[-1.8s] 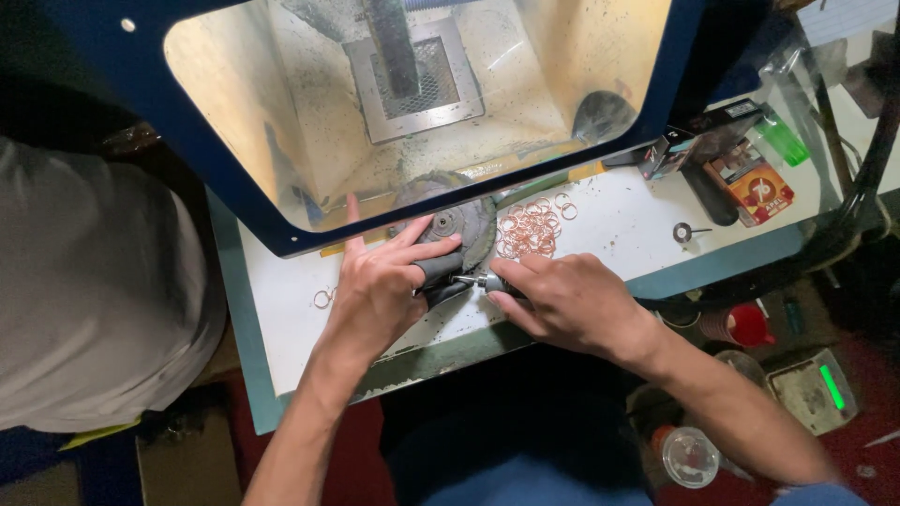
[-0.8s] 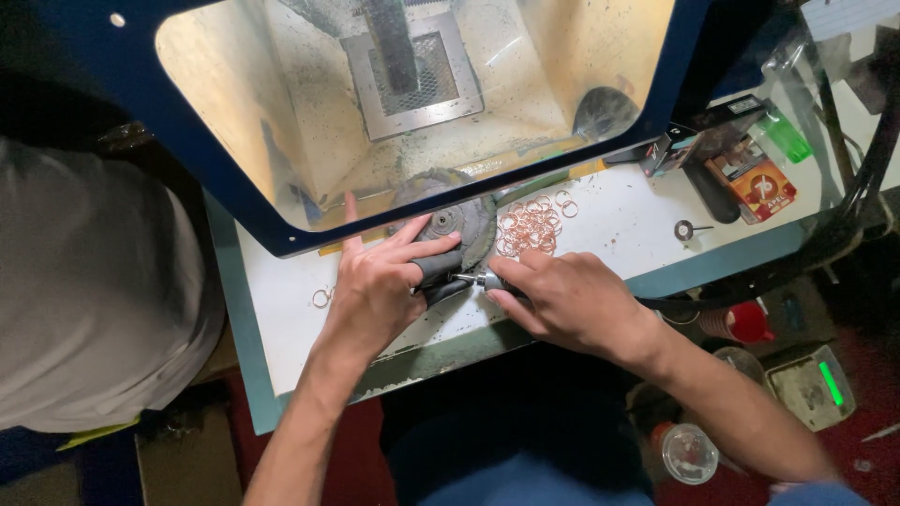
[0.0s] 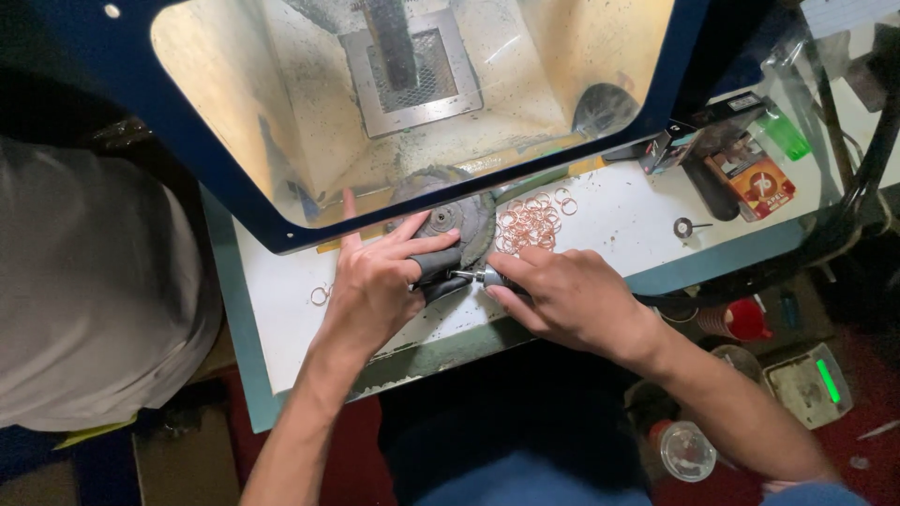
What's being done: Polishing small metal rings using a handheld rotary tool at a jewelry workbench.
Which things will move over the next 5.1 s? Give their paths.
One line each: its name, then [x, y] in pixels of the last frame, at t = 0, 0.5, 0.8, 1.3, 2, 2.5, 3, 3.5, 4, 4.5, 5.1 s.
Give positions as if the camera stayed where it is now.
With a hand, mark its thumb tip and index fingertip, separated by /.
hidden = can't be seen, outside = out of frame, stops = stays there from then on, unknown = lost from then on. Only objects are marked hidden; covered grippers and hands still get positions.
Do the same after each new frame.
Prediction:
handheld rotary tool: [496, 278] [496, 279] [497, 279] [497, 279] [560, 275] [561, 272] [569, 264] [556, 238] [556, 235] [561, 240] [464, 256]
small copper-colored ring: [450, 274] [449, 274] [450, 274] [450, 274] [448, 277] [348, 303] [348, 303] hidden hidden hidden hidden
left hand: [431, 279]/[444, 276] [416, 282]/[437, 281] [412, 287]/[433, 284] [417, 283]/[444, 274] [442, 282]/[443, 277] [316, 353]/[309, 375] [324, 333]/[309, 343] [442, 311]/[418, 328] [422, 330]/[421, 330] [449, 327]/[435, 315] [447, 284]/[443, 278]
right hand: [495, 291]/[485, 258] [497, 292]/[485, 260] [496, 291]/[485, 259] [496, 293]/[485, 256] [549, 285]/[550, 258] [560, 290]/[555, 251] [564, 281]/[560, 241] [552, 259]/[553, 216] [554, 251]/[555, 216] [552, 261]/[550, 234] [463, 279]/[458, 227]

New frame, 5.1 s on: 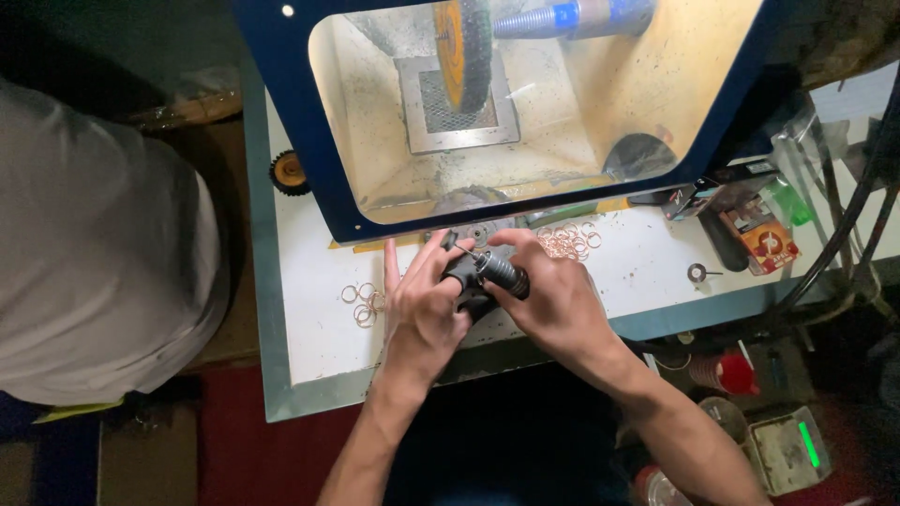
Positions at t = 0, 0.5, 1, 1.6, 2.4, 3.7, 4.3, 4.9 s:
handheld rotary tool: [498, 271] [525, 276] [584, 238] [574, 233] [533, 300] [534, 300] [568, 294] [526, 296]
left hand: [476, 297]/[474, 290] [487, 298]/[474, 300] [490, 300]/[473, 295] [466, 304]/[468, 302] [475, 304]/[477, 294] [484, 302]/[484, 284] [491, 296]/[490, 282] [490, 295]/[492, 280]
right hand: [493, 293]/[496, 244] [506, 294]/[510, 242] [579, 247]/[588, 228] [566, 242]/[582, 228] [527, 314]/[526, 283] [531, 315]/[524, 282] [558, 308]/[552, 273] [525, 309]/[519, 280]

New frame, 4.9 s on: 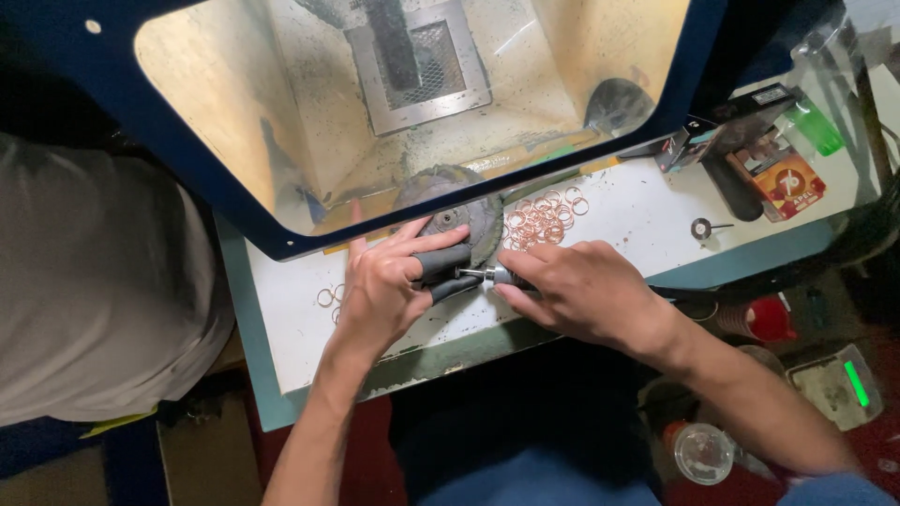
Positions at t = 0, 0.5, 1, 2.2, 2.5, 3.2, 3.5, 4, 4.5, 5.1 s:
handheld rotary tool: [506, 277] [507, 277] [507, 277] [509, 280] [506, 279] [566, 287] [567, 286] stops
small copper-colored ring: [458, 273] [458, 274] [458, 274] [459, 275] [459, 275] hidden hidden hidden hidden [371, 285]
left hand: [464, 283]/[463, 267] [457, 286]/[459, 270] [459, 286]/[462, 267] [462, 288]/[460, 270] [463, 287]/[461, 271] [455, 288]/[459, 300] [436, 297]/[456, 308] [438, 308]/[459, 305] [418, 299]/[398, 319] [385, 332]/[336, 308]
right hand: [505, 292]/[499, 260] [506, 292]/[500, 262] [503, 289]/[497, 259] [506, 295]/[500, 263] [505, 294]/[502, 263] [554, 303]/[555, 266] [553, 300]/[559, 268] [553, 298]/[558, 264] [558, 298]/[562, 264] [562, 300]/[564, 261]

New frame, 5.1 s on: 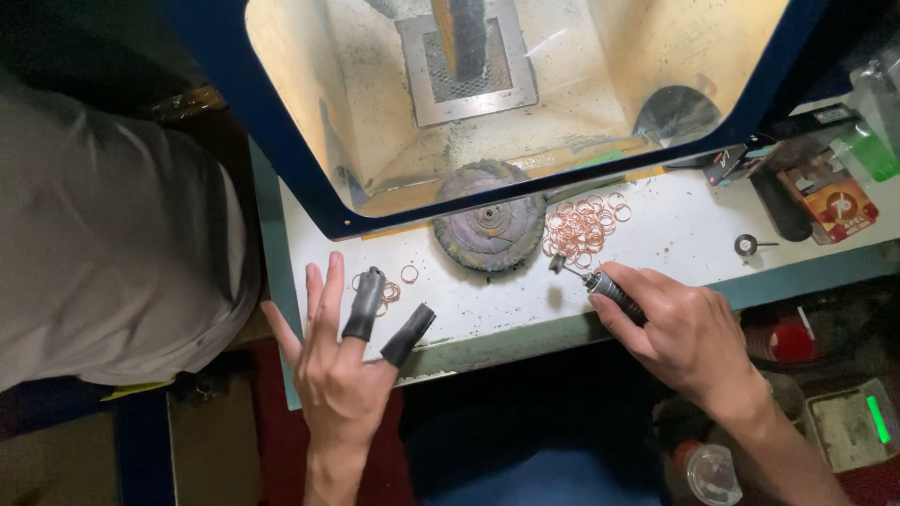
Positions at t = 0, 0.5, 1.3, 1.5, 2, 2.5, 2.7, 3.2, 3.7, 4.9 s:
handheld rotary tool: [610, 290] [631, 284] [576, 303] [584, 307] [622, 287] [625, 270] [637, 271] [670, 319] [603, 264] [518, 246]
left hand: [422, 322]/[376, 295] [487, 390]/[496, 419] [530, 410]/[555, 375] [528, 405]/[566, 364] [509, 387]/[515, 419] [491, 398]/[479, 434] [493, 393]/[476, 423] [441, 382]/[428, 418] [444, 377]/[436, 407] [483, 283]/[474, 290]
right hand: [599, 306]/[603, 267] [607, 296]/[623, 268] [534, 322]/[568, 293] [538, 339]/[574, 300] [582, 303]/[620, 312] [591, 292]/[611, 296] [606, 285]/[625, 283] [641, 325]/[658, 314] [587, 271]/[604, 250] [499, 265]/[511, 255]

